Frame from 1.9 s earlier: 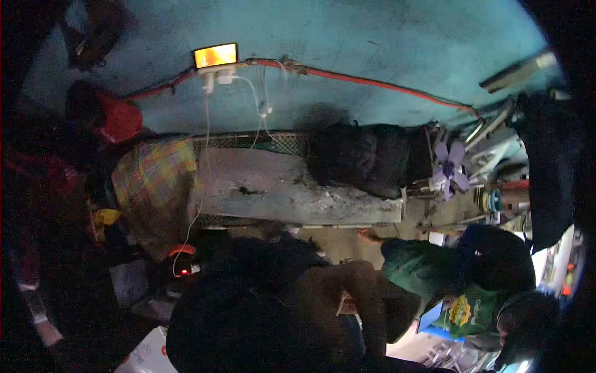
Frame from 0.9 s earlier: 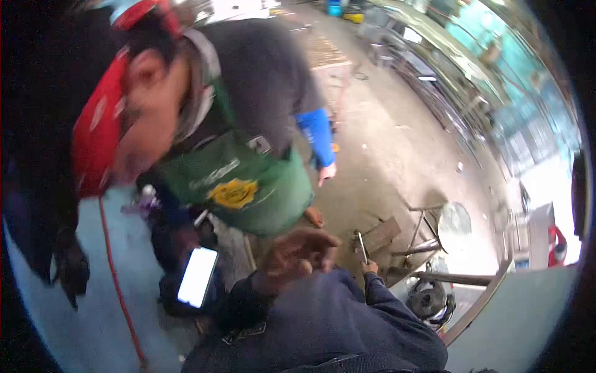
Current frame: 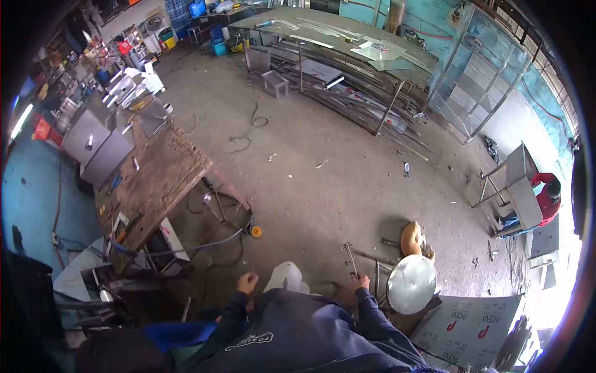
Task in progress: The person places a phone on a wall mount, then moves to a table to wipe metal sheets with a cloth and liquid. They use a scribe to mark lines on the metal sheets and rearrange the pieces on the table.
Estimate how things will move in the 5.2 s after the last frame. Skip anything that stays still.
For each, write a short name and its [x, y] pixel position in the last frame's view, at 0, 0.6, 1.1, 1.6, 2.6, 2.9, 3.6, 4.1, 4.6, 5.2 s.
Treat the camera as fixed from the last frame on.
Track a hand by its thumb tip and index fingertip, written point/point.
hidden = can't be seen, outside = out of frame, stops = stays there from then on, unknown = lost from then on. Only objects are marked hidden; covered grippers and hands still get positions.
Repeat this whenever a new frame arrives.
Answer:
metal scribe rod with knobs: [352, 260] [367, 169] [357, 83] [316, 60] [262, 44] [263, 46] [277, 36] [290, 32] [297, 38] [297, 38]
left hand: [259, 274]/[255, 271] [294, 159]/[289, 161] [287, 141]/[287, 143] [295, 78]/[295, 83] [265, 30]/[266, 32] [267, 32]/[268, 34] [283, 27]/[284, 28] [298, 25]/[300, 24] [283, 27]/[279, 25] [270, 30]/[263, 31]
right hand: [350, 272]/[354, 271] [369, 167]/[371, 169] [359, 80]/[361, 81] [322, 52]/[323, 52] [312, 37]/[311, 37] [308, 27]/[308, 27] outside [315, 12]/[315, 13] [320, 25]/[322, 24] [289, 29]/[292, 24]

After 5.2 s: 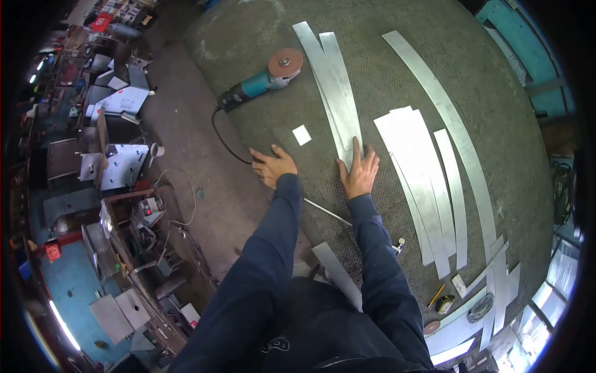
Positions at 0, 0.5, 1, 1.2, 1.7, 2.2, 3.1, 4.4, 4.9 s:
overlapping narrow metal strips: [339, 91] [339, 91] [346, 92] [351, 87] [341, 102] stops
narrow metal strip: [410, 191] [410, 191] [410, 191] [410, 191] [410, 191] [411, 191] [397, 216] [418, 240] [422, 223]
right hand: [340, 158]/[357, 134] [335, 148]/[363, 121] [346, 130]/[365, 115] [355, 122]/[367, 112] [396, 174]/[422, 158] [419, 251]/[437, 240] [405, 254]/[427, 239] [415, 278]/[434, 268] [416, 262]/[438, 256]

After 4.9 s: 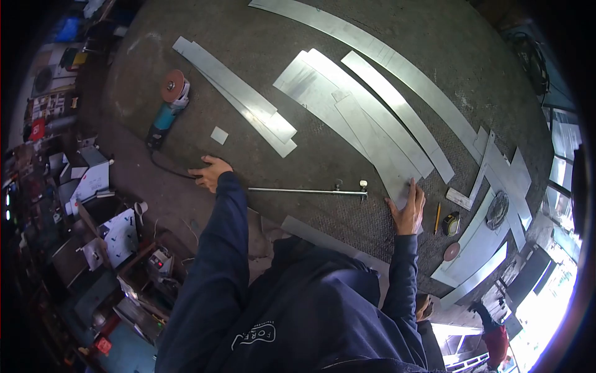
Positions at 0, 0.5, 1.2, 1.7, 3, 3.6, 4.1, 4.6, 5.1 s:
narrow metal strip: [380, 154] [377, 146] [377, 134] [230, 15] [245, 38] stops
stacked pair of narrow metal strips: [403, 109] [403, 109] [403, 109] [403, 109] [364, 90] [368, 94] [282, 26] [227, 31] [247, 42]
right hand: [391, 196]/[411, 180] [389, 199]/[402, 182] [375, 194]/[395, 172] [237, 43]/[260, 10] [387, 134]/[403, 117] [390, 139]/[402, 117] [319, 72]/[331, 43] [236, 47]/[237, 23] [376, 170]/[402, 135]

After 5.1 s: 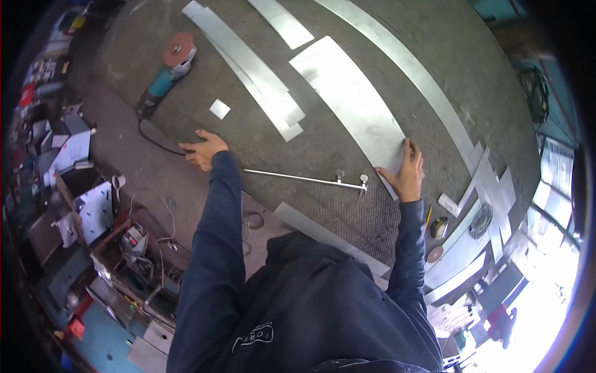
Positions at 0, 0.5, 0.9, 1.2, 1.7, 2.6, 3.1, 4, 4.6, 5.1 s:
wide metal sheet: [357, 104] [360, 108] [366, 119] [371, 119] [435, 155] [401, 168] [390, 142] stops
metal sheet with black markings: [457, 280] [457, 280] [457, 280] [457, 280] [457, 280] [457, 280] [457, 280] [453, 287] [453, 302] [446, 311]
left hand: [199, 128]/[179, 143] [198, 129]/[177, 146] [198, 129]/[179, 145] [199, 129]/[179, 144] [198, 127]/[178, 144] [198, 154]/[190, 154] [252, 246]/[251, 245] [259, 266]/[255, 260] [301, 285]/[298, 278] [321, 297]/[319, 288]
right hand: [379, 167]/[410, 137] [391, 165]/[407, 148] [394, 163]/[398, 160] [399, 170]/[402, 168] [425, 246]/[427, 244] [422, 241]/[425, 232] [416, 222]/[424, 212] [416, 288]/[438, 288] [432, 315]/[441, 308] [421, 328]/[425, 318]

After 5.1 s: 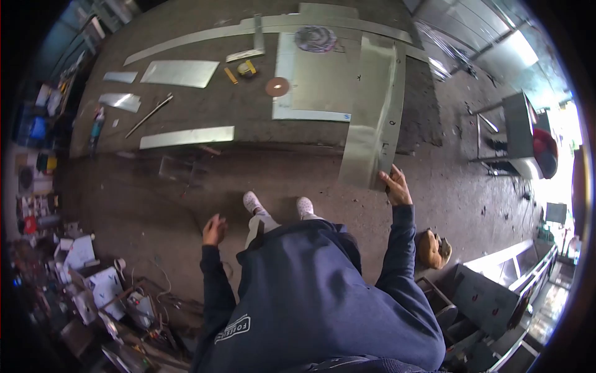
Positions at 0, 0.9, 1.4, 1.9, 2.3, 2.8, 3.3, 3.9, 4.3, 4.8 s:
metal sheet with black markings: [375, 112] [157, 157] [371, 160] [408, 150] [349, 97] [378, 107] hidden hidden hidden hidden
left hand: [216, 214]/[219, 211] [164, 170]/[173, 180] [332, 188]/[316, 185] [399, 131]/[397, 138] [346, 97]/[339, 100] [412, 111]/[405, 104] [447, 197]/[450, 189] [461, 222]/[458, 217] [436, 258]/[434, 254] [446, 267]/[443, 262]
right hand: [382, 171]/[379, 159] [212, 164]/[219, 156] [338, 224]/[346, 218] [410, 318]/[413, 316] [435, 306]/[438, 302] [439, 308]/[440, 306] [472, 312]/[471, 310] [465, 348]/[465, 349] [456, 359]/[460, 363] [465, 357]/[466, 357]

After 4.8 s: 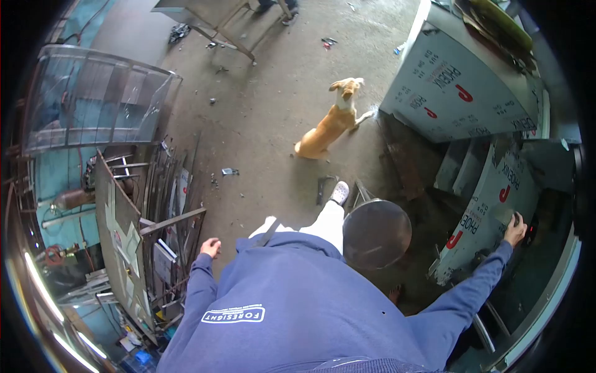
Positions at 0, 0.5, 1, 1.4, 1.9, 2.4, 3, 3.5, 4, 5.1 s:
clear bottle: [501, 224] [316, 206] [167, 292] [159, 290] [151, 298] [136, 288] [140, 286] [133, 272] [126, 246] [132, 241]
round grey and red cloth: [118, 239] [118, 239] [118, 239] [118, 239] [118, 239] [118, 239] [138, 246] [132, 223] [131, 240] [133, 233]
left hand: [220, 239]/[218, 236] [234, 253]/[233, 249] [186, 302]/[176, 301] [163, 291]/[156, 292] [145, 295]/[144, 300] [130, 284]/[130, 289] [133, 281]/[133, 288] [130, 269]/[124, 271] [126, 251]/[117, 243] [131, 247]/[123, 237]
right hand: [513, 213]/[518, 210] [329, 205]/[329, 193] [164, 292]/[157, 292] [151, 296]/[146, 295] [122, 254]/[117, 250] [122, 247]/[114, 244] [139, 251]/[133, 249] [126, 225]/[127, 223] [124, 239]/[126, 238] [128, 235]/[129, 230]

